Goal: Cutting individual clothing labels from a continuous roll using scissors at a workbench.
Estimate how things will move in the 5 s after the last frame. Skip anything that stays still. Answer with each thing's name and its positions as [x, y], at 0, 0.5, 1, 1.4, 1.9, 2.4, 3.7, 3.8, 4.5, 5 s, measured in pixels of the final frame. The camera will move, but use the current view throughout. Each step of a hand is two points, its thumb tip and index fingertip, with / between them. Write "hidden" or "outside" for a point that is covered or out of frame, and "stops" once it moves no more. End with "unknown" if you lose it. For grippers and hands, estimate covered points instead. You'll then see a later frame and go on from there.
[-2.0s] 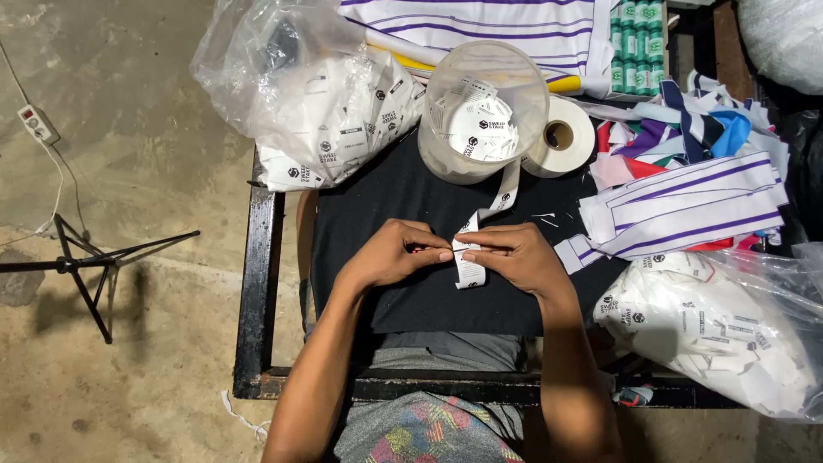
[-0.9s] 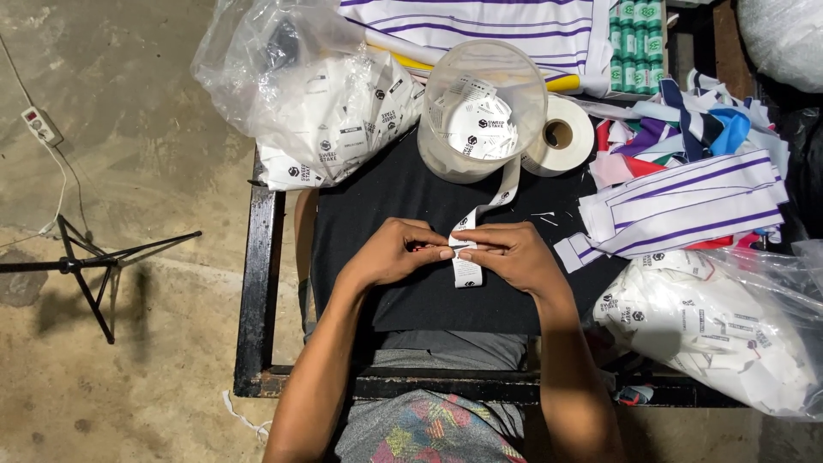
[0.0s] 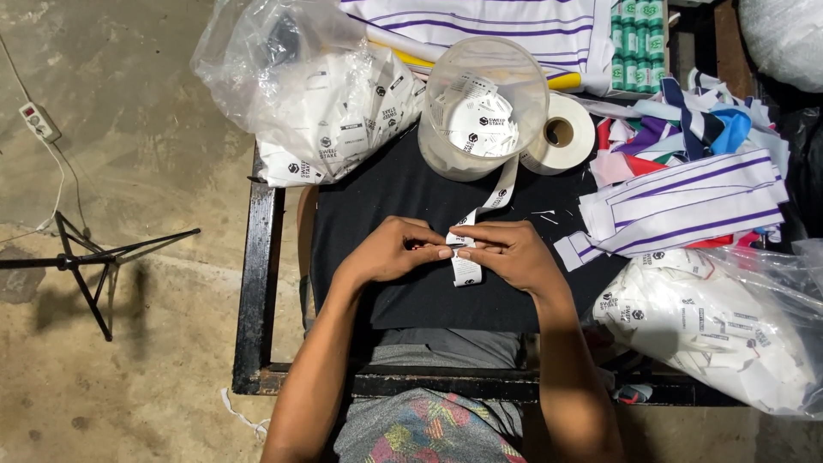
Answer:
red and green thread snips: [440, 244] [439, 244] [428, 227] [421, 215] [424, 212] [427, 215] [440, 237] [442, 244] [446, 234] [427, 224]
printed white label strip: [468, 224] [467, 225] [487, 207] [472, 204] [473, 207] [472, 210] [483, 226] [483, 228] [486, 221] [478, 216]
cut white clothing label: hidden hidden [462, 254] [449, 283] [524, 225] [483, 114] hidden hidden hidden hidden
left hand: [447, 255]/[453, 249] [446, 254]/[452, 249] [424, 200]/[428, 224] [443, 219]/[433, 224] [445, 225]/[430, 227] [451, 227]/[424, 230] [460, 265]/[443, 260] [462, 273]/[445, 265] [469, 255]/[446, 254] [461, 224]/[449, 232]
right hand: [460, 254]/[449, 230] [459, 255]/[449, 232] [465, 246]/[460, 214] [444, 264]/[433, 243] [542, 183]/[553, 170] [488, 105]/[480, 93] [546, 186]/[559, 172] [543, 189]/[558, 171] [486, 211]/[485, 202] [468, 235]/[468, 216]

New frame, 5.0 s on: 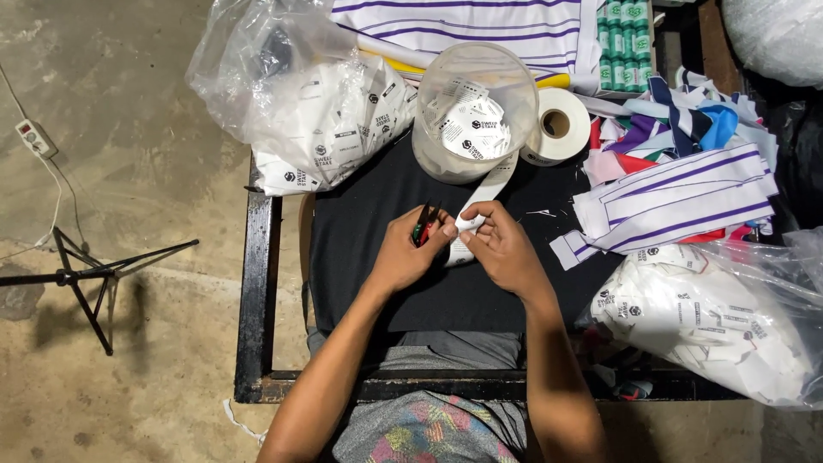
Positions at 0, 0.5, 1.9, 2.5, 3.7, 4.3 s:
red and green thread snips: [423, 226] [421, 221] [443, 223] [450, 236] stops
left hand: [456, 226]/[445, 234] [451, 234]/[428, 238] [444, 222]/[455, 231] [446, 234]/[459, 240] stops
right hand: [464, 237]/[463, 218] [461, 267]/[458, 257] [475, 234]/[471, 221] [472, 247]/[466, 218] stops

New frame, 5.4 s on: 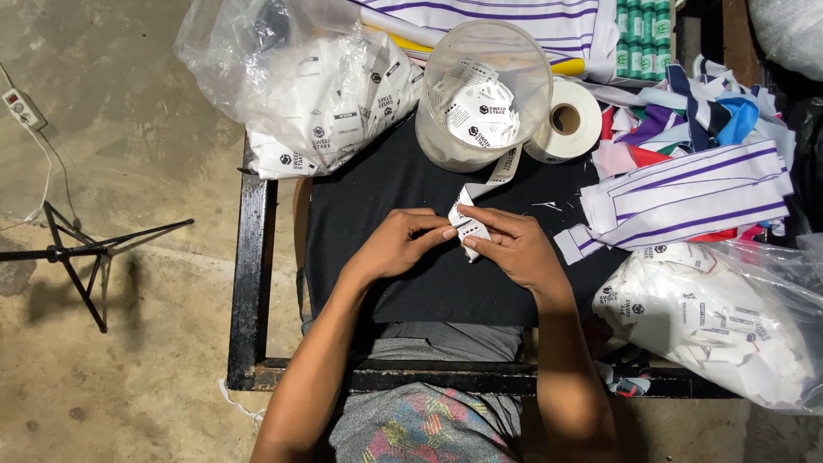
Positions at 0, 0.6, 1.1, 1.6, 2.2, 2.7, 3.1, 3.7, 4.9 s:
red and green thread snips: [453, 226] [452, 226] [452, 226] [454, 225] [454, 226] [452, 227] [453, 226] [432, 218] [439, 238]
printed white label strip: [467, 212] [465, 213] [464, 213] [463, 213] [462, 213] [460, 214] [460, 213] [481, 189] [485, 203]
cut white clothing label: hidden hidden hidden hidden hidden hidden hidden [466, 241] [463, 105]
left hand: [454, 230]/[466, 229] [452, 230]/[465, 227] [452, 229]/[463, 230] [455, 229]/[459, 238] [455, 230]/[456, 241] [455, 231]/[455, 242] [455, 231]/[452, 244] [453, 221]/[455, 217] [453, 245]/[445, 252]
right hand: [466, 244]/[460, 209] [465, 245]/[461, 207] [463, 246]/[460, 207] [463, 246]/[460, 208] [462, 249]/[457, 210] [461, 249]/[457, 210] [464, 249]/[460, 211] [464, 245]/[465, 197] [471, 77]/[457, 57]

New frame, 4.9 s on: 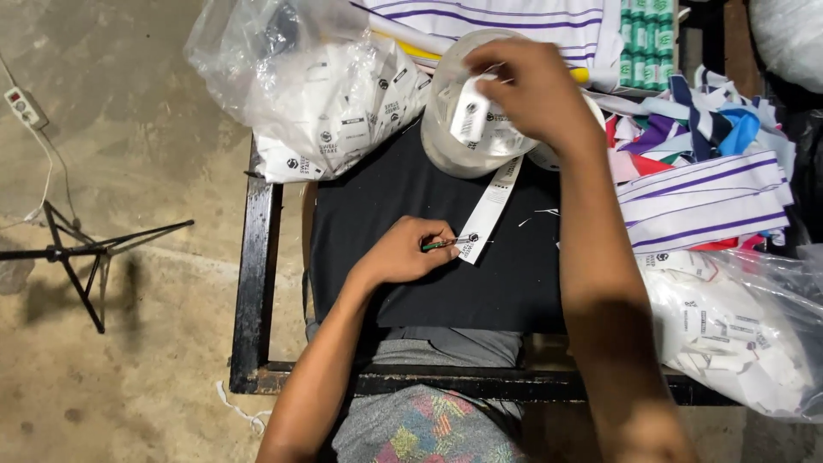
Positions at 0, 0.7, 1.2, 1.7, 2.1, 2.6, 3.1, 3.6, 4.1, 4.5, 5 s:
red and green thread snips: [444, 243] [444, 245] [443, 251] [432, 266] [435, 272] [438, 278] [429, 219] [430, 216] [435, 233] [425, 216] [415, 210]
printed white label strip: [490, 210] [489, 210] [488, 213] [486, 226] [482, 227] [484, 229] [479, 228] [468, 235] [484, 235] [468, 233] [469, 224]
cut white clothing label: [471, 112] [492, 118] hidden hidden hidden hidden hidden hidden hidden hidden hidden
left hand: [458, 250]/[450, 258] [459, 251]/[446, 258] [449, 260]/[435, 265] [436, 282]/[415, 282] [434, 288]/[416, 287] [444, 296]/[425, 293] [453, 231]/[433, 242] [456, 234]/[434, 235] [461, 260]/[441, 254] [461, 223]/[435, 236] [453, 209]/[428, 231]
right hand: [479, 85]/[465, 65] [510, 86]/[499, 66] [558, 180]/[556, 163] [571, 182]/[584, 158] [566, 181]/[577, 159] [496, 204]/[493, 222] [479, 225]/[479, 230] [524, 194]/[517, 191] [557, 188]/[553, 184] [482, 222]/[472, 218] [482, 219]/[482, 216]

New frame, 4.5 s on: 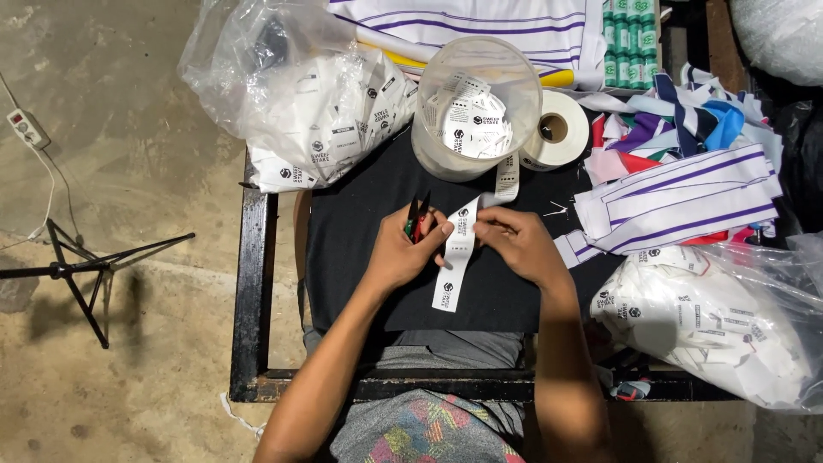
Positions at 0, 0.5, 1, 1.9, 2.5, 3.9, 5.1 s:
red and green thread snips: [417, 220] [406, 215] [416, 217] [443, 232] stops
printed white label strip: [460, 235] [460, 226] [463, 220] [476, 224] [472, 226] stops
left hand: [453, 226]/[427, 240] [445, 213]/[420, 235] [447, 215]/[430, 235] [446, 237]/[456, 236] [446, 241]/[455, 241] stops
right hand: [474, 224]/[464, 221] [474, 222]/[473, 219] [460, 227]/[451, 212] [467, 237]/[461, 209] [463, 241]/[454, 215] [458, 244]/[450, 216] [457, 248]/[448, 220]

